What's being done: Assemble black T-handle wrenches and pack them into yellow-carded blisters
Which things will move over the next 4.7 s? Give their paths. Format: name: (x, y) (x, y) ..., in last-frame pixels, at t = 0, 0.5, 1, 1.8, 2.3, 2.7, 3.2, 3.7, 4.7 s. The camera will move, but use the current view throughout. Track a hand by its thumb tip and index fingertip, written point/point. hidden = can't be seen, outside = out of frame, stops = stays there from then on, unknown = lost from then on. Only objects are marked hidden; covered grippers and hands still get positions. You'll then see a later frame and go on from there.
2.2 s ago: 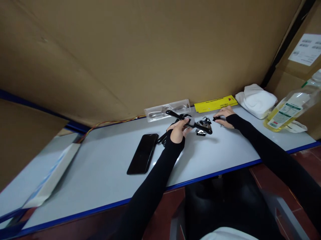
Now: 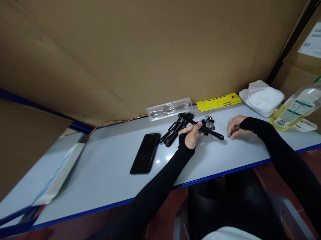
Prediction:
black two-handled tool (spokeshave): (203, 128) (205, 130) (207, 131) (207, 133) (208, 134) (205, 132) (206, 133) (208, 135) (208, 135)
left hand: (203, 121)/(201, 124) (206, 124)/(204, 125) (208, 125)/(206, 125) (209, 127)/(207, 129) (210, 128)/(208, 130) (205, 126)/(203, 128) (209, 127)/(206, 130) stops
right hand: (230, 139)/(227, 136) (207, 129)/(208, 127) (207, 130)/(214, 127) (206, 130)/(215, 132) (209, 130)/(217, 135) (209, 132)/(207, 131) (208, 132)/(215, 135) (207, 132)/(211, 132) (210, 136)/(215, 137)

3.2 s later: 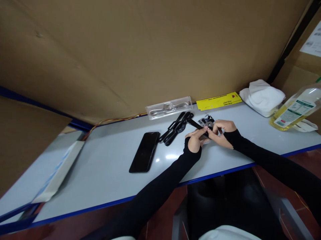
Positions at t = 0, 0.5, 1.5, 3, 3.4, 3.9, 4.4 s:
right hand: (208, 131)/(215, 134) (207, 131)/(211, 131) (210, 135)/(215, 136) (205, 131)/(218, 132) (209, 133)/(214, 133) (208, 133)/(208, 132) (208, 135)/(214, 133)

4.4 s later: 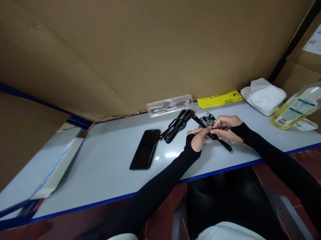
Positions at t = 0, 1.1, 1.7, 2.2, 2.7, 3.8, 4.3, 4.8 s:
right hand: (210, 132)/(215, 131) (215, 131)/(209, 131) (211, 133)/(216, 132) (209, 131)/(221, 134) (211, 134)/(217, 131) (211, 131)/(210, 126) (212, 132)/(213, 128) (212, 129)/(218, 130)

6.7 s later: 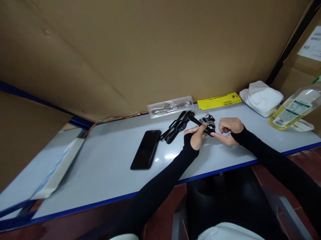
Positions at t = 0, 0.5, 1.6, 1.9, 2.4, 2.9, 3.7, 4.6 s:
black two-handled tool (spokeshave): (208, 129) (210, 130) (208, 129) (207, 129) (207, 130) (212, 131) (211, 131) (214, 133)
right hand: (212, 135)/(217, 133) (212, 134)/(214, 129) (210, 135)/(218, 131) (211, 136)/(209, 130) (211, 131)/(204, 127) (211, 126)/(213, 126) (207, 129)/(209, 122) (214, 136)/(207, 127)

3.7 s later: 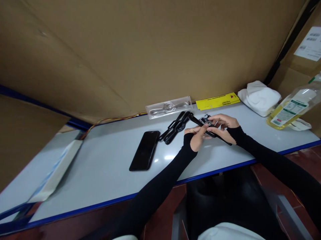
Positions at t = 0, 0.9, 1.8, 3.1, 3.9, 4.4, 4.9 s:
black two-handled tool (spokeshave): (210, 131) (213, 133) (210, 127) (222, 118) (213, 129) (210, 133) (202, 139)
clear plastic blister tray: (169, 107) (169, 107) (169, 107) (210, 123) (210, 124) (211, 141) (196, 146)
left hand: (211, 123)/(210, 129) (212, 124)/(213, 129) (209, 116)/(209, 127) (214, 125)/(205, 119) (213, 126)/(211, 123) (212, 127)/(211, 124) (207, 133)/(213, 131)
right hand: (206, 129)/(208, 122) (213, 136)/(206, 127) (211, 124)/(208, 123) (214, 119)/(213, 113) (212, 131)/(207, 119) (216, 108)/(215, 100) unknown

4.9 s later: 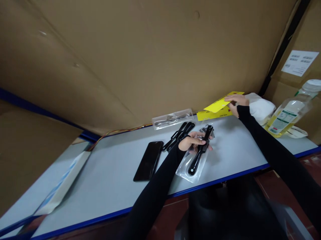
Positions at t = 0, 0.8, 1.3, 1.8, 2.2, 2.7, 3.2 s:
black two-handled tool (spokeshave): (202, 147) (200, 151) (196, 156) (191, 166) hidden hidden hidden
clear plastic blister tray: (197, 155) (195, 157) (192, 160) (191, 163) (204, 126) (206, 126) (207, 126)
yellow backing card: (220, 109) (227, 103) (211, 123) (213, 140) (212, 119) stops
left hand: (206, 142)/(213, 139) (204, 149)/(213, 143) (201, 146)/(211, 141) (204, 131)/(214, 141) (186, 120)/(192, 121) (193, 129)/(190, 115) (193, 128)/(191, 116)

